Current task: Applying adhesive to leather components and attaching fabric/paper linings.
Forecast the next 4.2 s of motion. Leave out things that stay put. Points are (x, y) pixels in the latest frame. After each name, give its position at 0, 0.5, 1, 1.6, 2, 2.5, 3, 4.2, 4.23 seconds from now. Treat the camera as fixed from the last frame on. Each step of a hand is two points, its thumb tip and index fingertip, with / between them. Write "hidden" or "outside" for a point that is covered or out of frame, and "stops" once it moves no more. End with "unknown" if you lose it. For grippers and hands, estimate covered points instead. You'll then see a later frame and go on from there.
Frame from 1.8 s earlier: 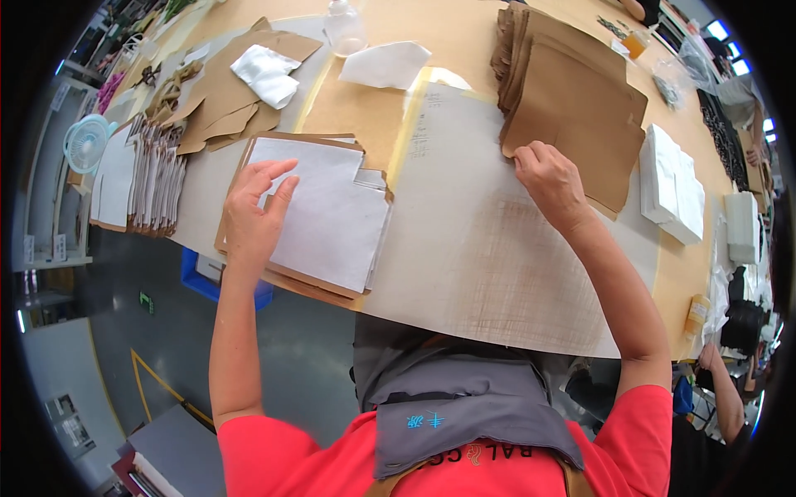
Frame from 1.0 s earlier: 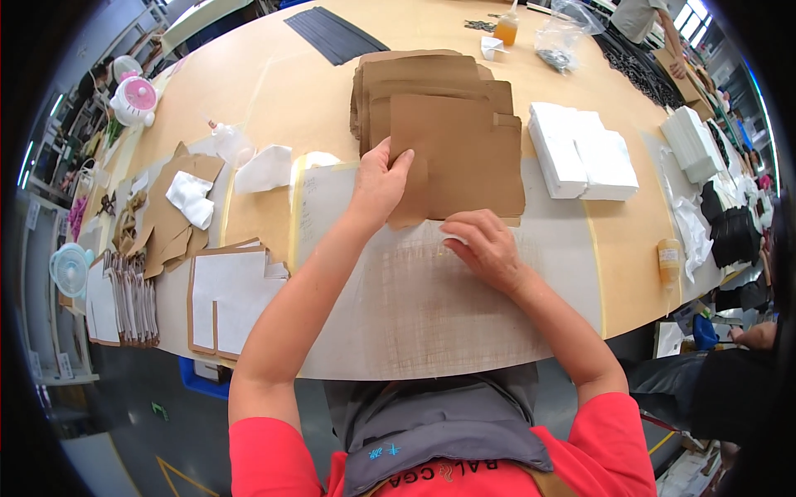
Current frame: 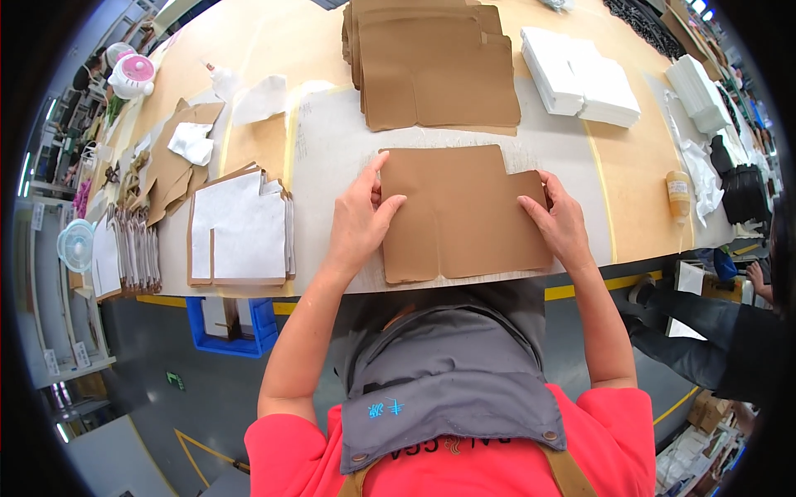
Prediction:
amber glue squeeze bottle: (678, 195) (666, 178) (692, 182) (605, 194) (540, 163) (471, 177) (479, 184) (586, 190) (586, 190)
left hand: (401, 198)/(387, 154) (471, 297)/(511, 289) (359, 305)/(386, 271) (424, 268)/(412, 209) (404, 257)/(396, 228) (409, 261)/(400, 233) (408, 262)/(399, 233) (394, 264)/(390, 239) (394, 263)/(390, 238)
right hand: (524, 200)/(533, 176) (651, 176)/(673, 163) (692, 185)/(690, 187) (630, 209)/(610, 178) (555, 174)/(552, 140) (443, 234)/(487, 143) (452, 244)/(495, 151) (571, 203)/(613, 169) (572, 203)/(613, 170)

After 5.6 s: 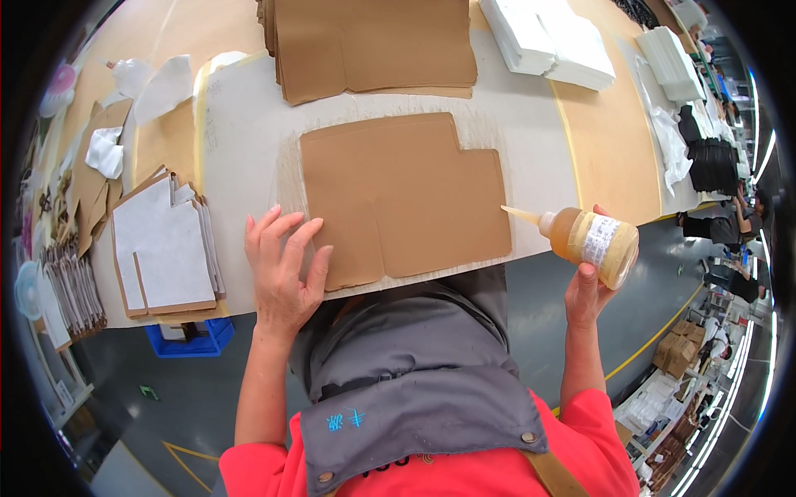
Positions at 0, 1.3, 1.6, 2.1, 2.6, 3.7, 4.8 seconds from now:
amber glue squeeze bottle: (591, 241) (546, 271) (518, 270) (541, 203) (468, 216) (508, 257) (494, 187)
right hand: (586, 268)/(619, 219) (559, 293)/(567, 244) (531, 297)/(545, 233) (559, 251)/(565, 163) (437, 285)/(508, 171) (505, 304)/(545, 212) (514, 203)/(514, 145)

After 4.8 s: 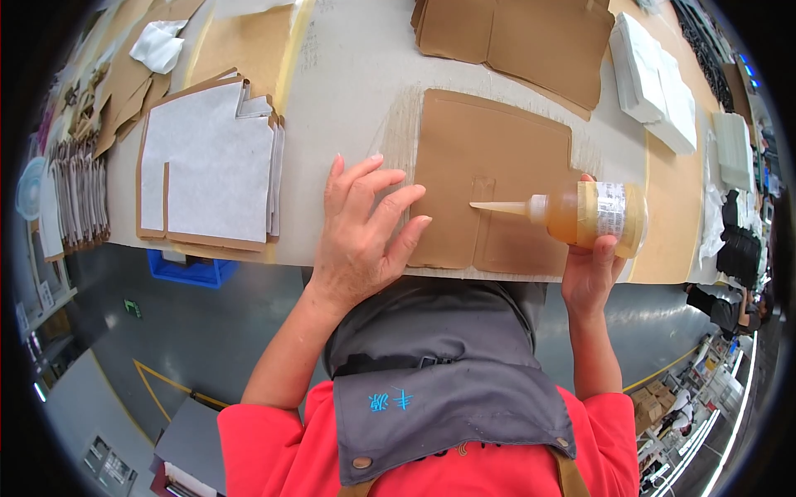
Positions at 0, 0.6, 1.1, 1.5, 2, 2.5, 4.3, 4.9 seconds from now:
amber glue squeeze bottle: (592, 215) (580, 261) (545, 253) (588, 132) (566, 112) (557, 173) hidden (675, 233)
left hand: (419, 219)/(416, 193) (418, 215)/(415, 191) (411, 203)/(408, 179) (406, 209)/(404, 185) (408, 210)/(408, 185) (406, 207)/(407, 184) outside (612, 77)/(618, 74)
right hand: (612, 239)/(615, 183) (594, 293)/(597, 221) (563, 292)/(570, 209) (617, 153)/(588, 115) (591, 122)/(569, 94) (585, 188)/(569, 139) (625, 60)/(636, 67) (633, 64)/(636, 73)

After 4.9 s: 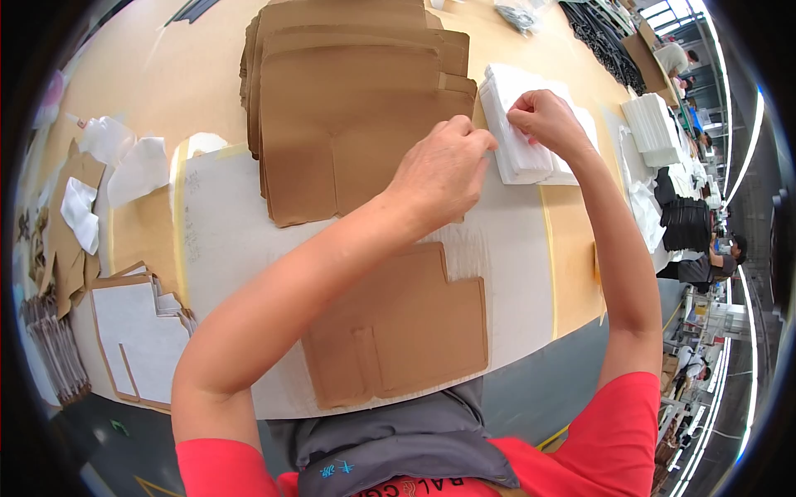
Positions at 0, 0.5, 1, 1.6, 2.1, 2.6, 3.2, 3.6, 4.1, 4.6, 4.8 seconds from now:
white slotted lining sheet: (529, 134) (530, 136) (530, 138) (530, 129) (534, 108) (545, 108) (705, 169) (537, 272) (393, 346) (389, 352) (394, 340)
left hand: (480, 160)/(489, 149) (494, 150)/(504, 125) (492, 153)/(501, 130) (494, 160)/(507, 133) (488, 160)/(502, 138) (519, 135)/(518, 109) (550, 127)/(540, 95) (472, 196)/(496, 175) (300, 333)/(378, 309) (313, 360)/(329, 337) (330, 350)/(329, 323)
right hand: (512, 117)/(518, 123) (514, 118)/(515, 124) (516, 115)/(516, 122) (511, 105)/(522, 116) (564, 104)/(564, 112) (575, 107)/(567, 111) (729, 186)/(720, 165) (630, 305)/(582, 252) (528, 319)/(468, 302) (462, 364)/(450, 352) (469, 348)/(456, 335)

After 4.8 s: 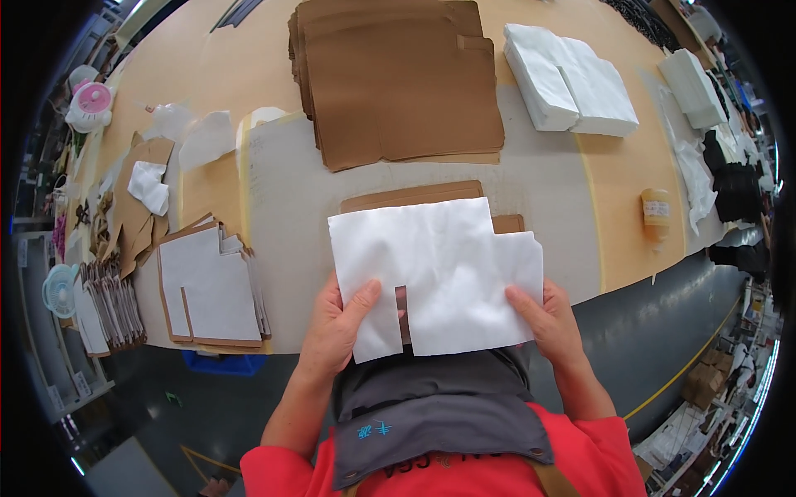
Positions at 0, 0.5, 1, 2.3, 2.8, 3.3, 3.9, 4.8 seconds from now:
white slotted lining sheet: (435, 276) (438, 267) (438, 266) (446, 263) (446, 262) (446, 262) (444, 261) (426, 258)
left hand: (373, 279)/(375, 259) (381, 260)/(383, 239) (383, 258)/(386, 239) (378, 274)/(352, 230) (380, 272)/(366, 236) (382, 292)/(361, 243) (380, 300)/(359, 247) (492, 284)/(509, 250)
right hand: (510, 289)/(500, 279) (510, 271)/(503, 259) (509, 268)/(503, 259) unknown

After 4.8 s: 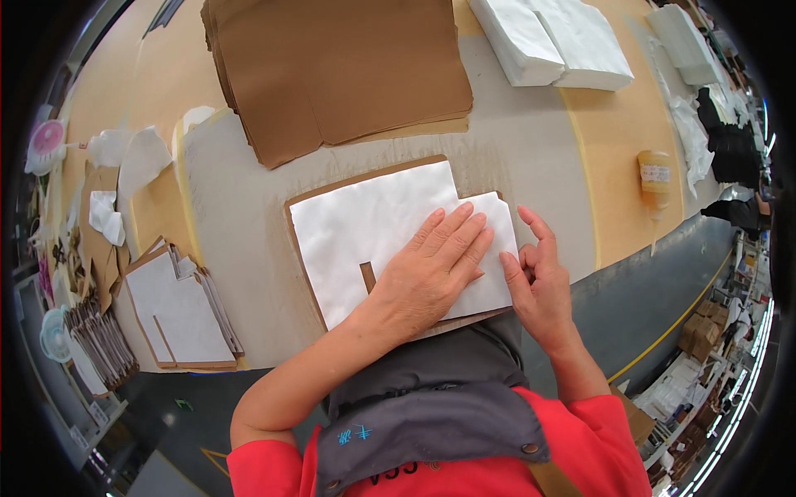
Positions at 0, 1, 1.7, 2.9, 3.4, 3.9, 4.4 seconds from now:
left hand: (470, 270)/(488, 231) (485, 302)/(511, 258) (409, 234)/(393, 175) (354, 211)/(323, 165) (280, 227)/(245, 188) (280, 232)/(262, 200) (288, 238)/(282, 206)
right hand: (507, 257)/(527, 210) (543, 269)/(563, 233) (433, 244)/(444, 184) (348, 242)/(357, 163) (363, 207)/(358, 172) (353, 192)/(355, 193) (362, 198)/(349, 197)

